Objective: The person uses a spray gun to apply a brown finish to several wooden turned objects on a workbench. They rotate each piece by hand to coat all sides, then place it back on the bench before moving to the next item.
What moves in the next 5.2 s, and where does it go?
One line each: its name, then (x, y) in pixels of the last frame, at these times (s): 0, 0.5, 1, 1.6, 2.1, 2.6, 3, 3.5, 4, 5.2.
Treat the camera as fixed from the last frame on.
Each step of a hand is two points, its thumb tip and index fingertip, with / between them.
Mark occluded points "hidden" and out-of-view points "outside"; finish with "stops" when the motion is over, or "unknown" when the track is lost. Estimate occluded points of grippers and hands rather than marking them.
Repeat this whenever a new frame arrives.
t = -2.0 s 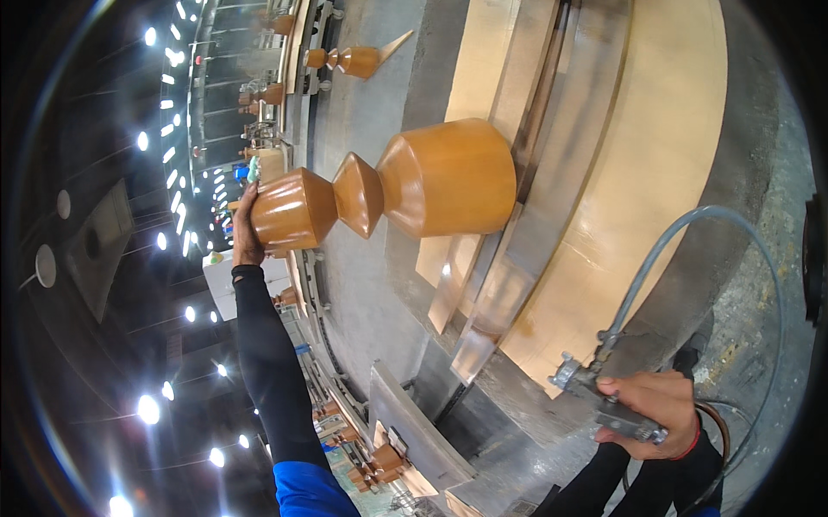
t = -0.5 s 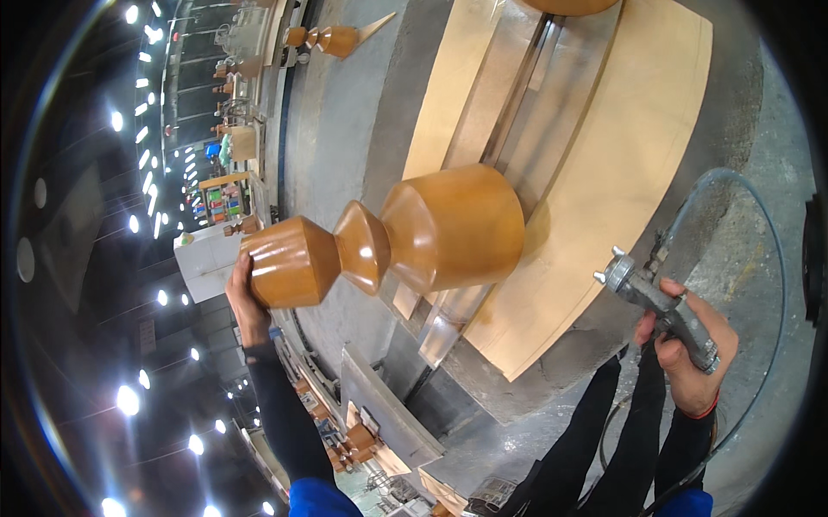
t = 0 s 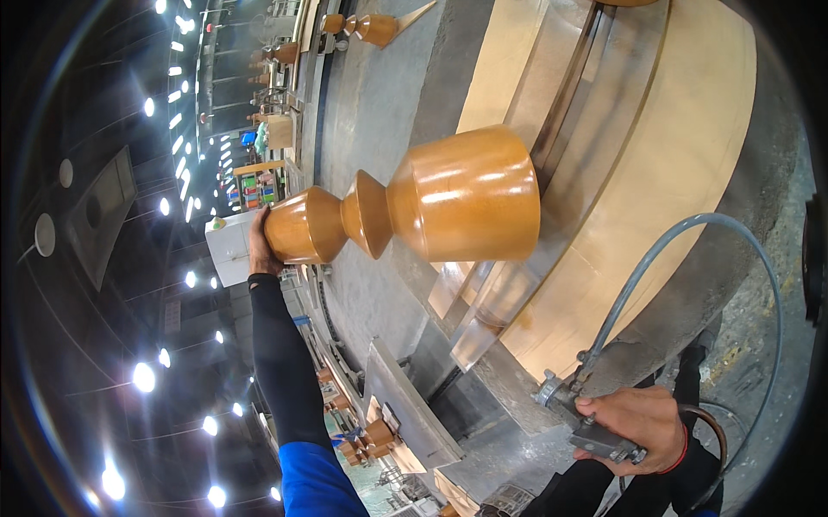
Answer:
brown turned wooden pedestal: (401, 209) (400, 208) (405, 216) (404, 223) (406, 192) (401, 178) (399, 162) (411, 173) (451, 213) (419, 227)
metal spray gun with hose: (585, 417) (552, 412) (571, 307) (573, 221) (564, 357) (576, 357) (577, 338) (663, 297) (725, 355) (670, 429)
left hand: (264, 207)/(280, 205) (270, 209)/(287, 209) (267, 204)/(280, 201) (268, 203)/(281, 198) (269, 197)/(272, 186) (273, 189)/(282, 182) (276, 169)/(287, 164) (279, 193)/(274, 167) (358, 280)/(312, 203) (294, 238)/(290, 209)
right hand: (574, 453)/(588, 402) (546, 444)/(545, 394) (546, 383)/(573, 283) (556, 281)/(568, 201) (563, 395)/(563, 320) (584, 384)/(578, 329) (572, 377)/(584, 322) (641, 368)/(671, 287) (710, 383)/(725, 331) (641, 479)/(679, 407)

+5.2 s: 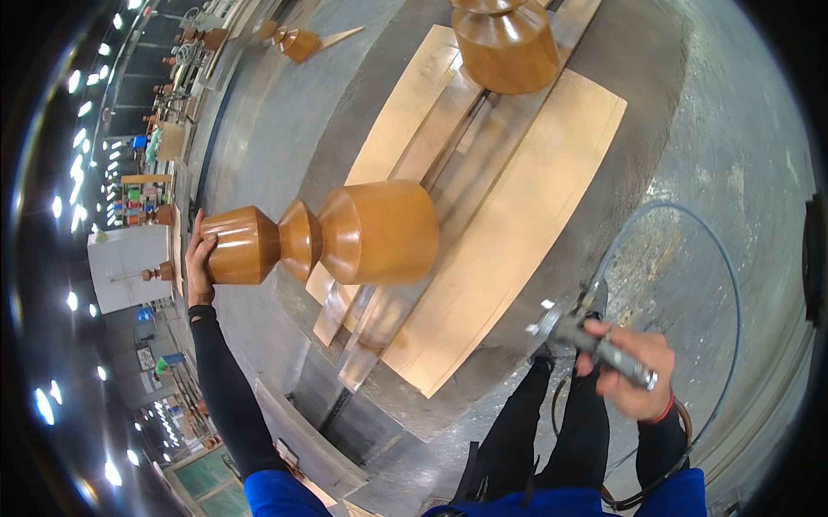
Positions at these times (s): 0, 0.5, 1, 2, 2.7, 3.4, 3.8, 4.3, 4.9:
brown turned wooden pedestal: (326, 238) (324, 227) (316, 226) (376, 255) (348, 271) (320, 273) (313, 272) (316, 272) (348, 281)
metal spray gun with hose: (590, 344) (566, 404) (533, 422) (628, 336) (585, 358) (550, 354) (530, 361) (528, 371) (584, 362)
left hand: (210, 239)/(204, 211) (206, 227)/(202, 210) (202, 226)/(204, 219) (293, 250)/(239, 228) (242, 275)/(232, 268) (218, 290)/(230, 298) (212, 283)/(225, 292) (218, 282)/(222, 279) (275, 287)/(243, 268)
right hand: (585, 385)/(590, 329) (563, 433)/(577, 383) (531, 441)/(544, 395) (620, 347)/(625, 324) (584, 385)/(586, 345) (533, 376)/(545, 338) (519, 383)/(529, 348) (518, 387)/(525, 361) (576, 374)/(581, 350)

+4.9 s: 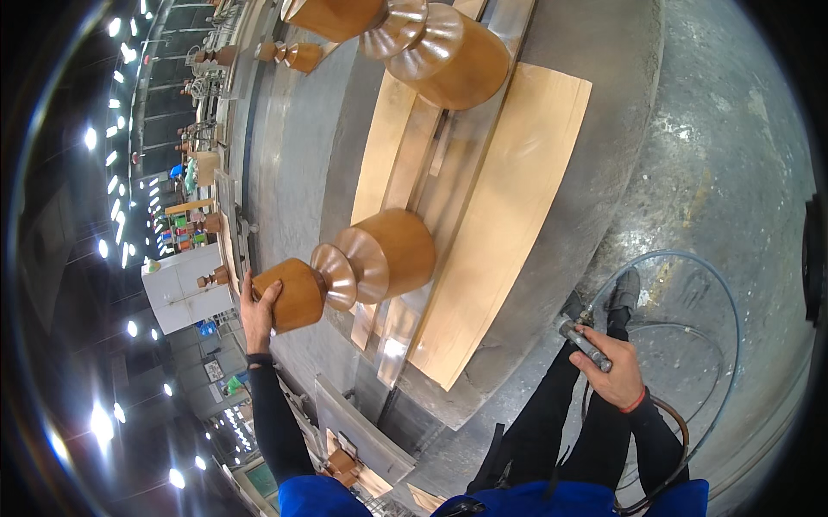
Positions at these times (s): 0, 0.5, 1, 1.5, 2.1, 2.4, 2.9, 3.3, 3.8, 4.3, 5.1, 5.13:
brown turned wooden pedestal: (347, 271) (358, 305) (344, 306) (337, 306) (334, 304) (336, 303) (344, 296) (359, 319) (351, 321) (338, 321) stops
metal spray gun with hose: (585, 344) (531, 324) (478, 379) (461, 398) (482, 356) (456, 386) (547, 339) (539, 321) (505, 337) (463, 383) (488, 375) (494, 375)
left hand: (275, 284)/(253, 272) (283, 325)/(265, 324) (259, 323)/(263, 319) (255, 325)/(271, 329) (250, 322)/(263, 323) (251, 315)/(261, 313) (287, 329)/(262, 312) (284, 336)/(280, 335) (268, 336)/(276, 338) (258, 338)/(271, 339) (261, 339)/(260, 332) (265, 340)/(259, 331)
right hand: (573, 358)/(582, 328) (533, 350)/(530, 315) (482, 399)/(474, 362) (466, 417)/(459, 380) (470, 375)/(478, 347) (457, 402)/(455, 371) (539, 351)/(547, 330) (525, 339)/(531, 313) (491, 354)/(495, 327) (457, 402)/(458, 374) (477, 386)/(483, 366) (483, 382)/(491, 363)

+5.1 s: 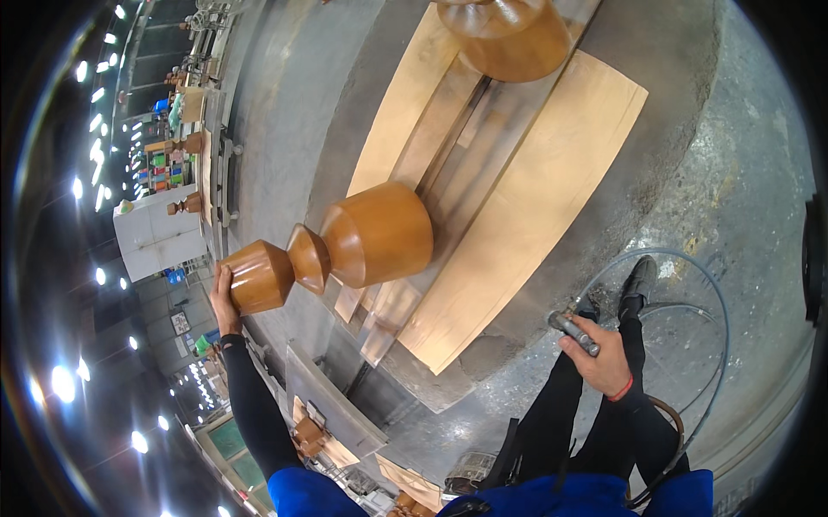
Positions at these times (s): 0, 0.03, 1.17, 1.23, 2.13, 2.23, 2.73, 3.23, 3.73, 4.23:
brown turned wooden pedestal: (330, 251) (331, 251) (352, 285) (349, 285) (330, 281) (329, 281) (327, 275) (324, 273) (319, 270) (316, 268)
metal spray gun with hose: (573, 332) (577, 333) (594, 324) (593, 323) (547, 367) (531, 389) (506, 422) (486, 425) (479, 409) (476, 419)
left hand: (223, 269)/(223, 262) (227, 270)/(222, 260) (256, 310)/(240, 303) (252, 310)/(239, 302) (233, 296)/(252, 300) (232, 294)/(252, 299) (229, 293)/(246, 295) (226, 293)/(243, 296) (224, 298)/(236, 303) (219, 284)/(237, 287)
right hand: (558, 348)/(564, 320) (564, 342)/(570, 317) (576, 363)/(577, 326) (578, 335)/(585, 304) (527, 389)/(538, 354) (518, 413)/(527, 373) (503, 441)/(503, 402) (491, 445)/(489, 407) (474, 427)/(474, 393) (472, 443)/(468, 407)

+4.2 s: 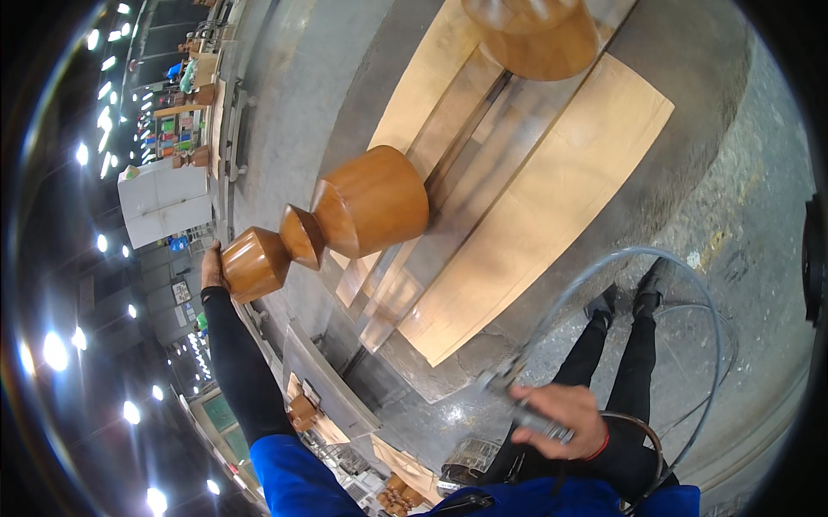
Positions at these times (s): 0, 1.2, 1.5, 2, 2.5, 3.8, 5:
brown turned wooden pedestal: (326, 226) (340, 274) (340, 274) (340, 274) (316, 304) (231, 431) (256, 443)
metal spray gun with hose: (524, 407) (546, 508) (510, 451) (575, 339) (637, 488) outside outside
left hand: (215, 238)/(235, 243) (299, 395)/(317, 378) (444, 418)/(451, 418) (455, 396)/(460, 394) (297, 302)/(253, 253) (405, 382)/(398, 378) (299, 344)/(258, 306)
right hand: (514, 438)/(517, 391) outside/(545, 478) (486, 507)/(503, 406) (533, 408)/(587, 371) (618, 507)/(631, 470) outside outside

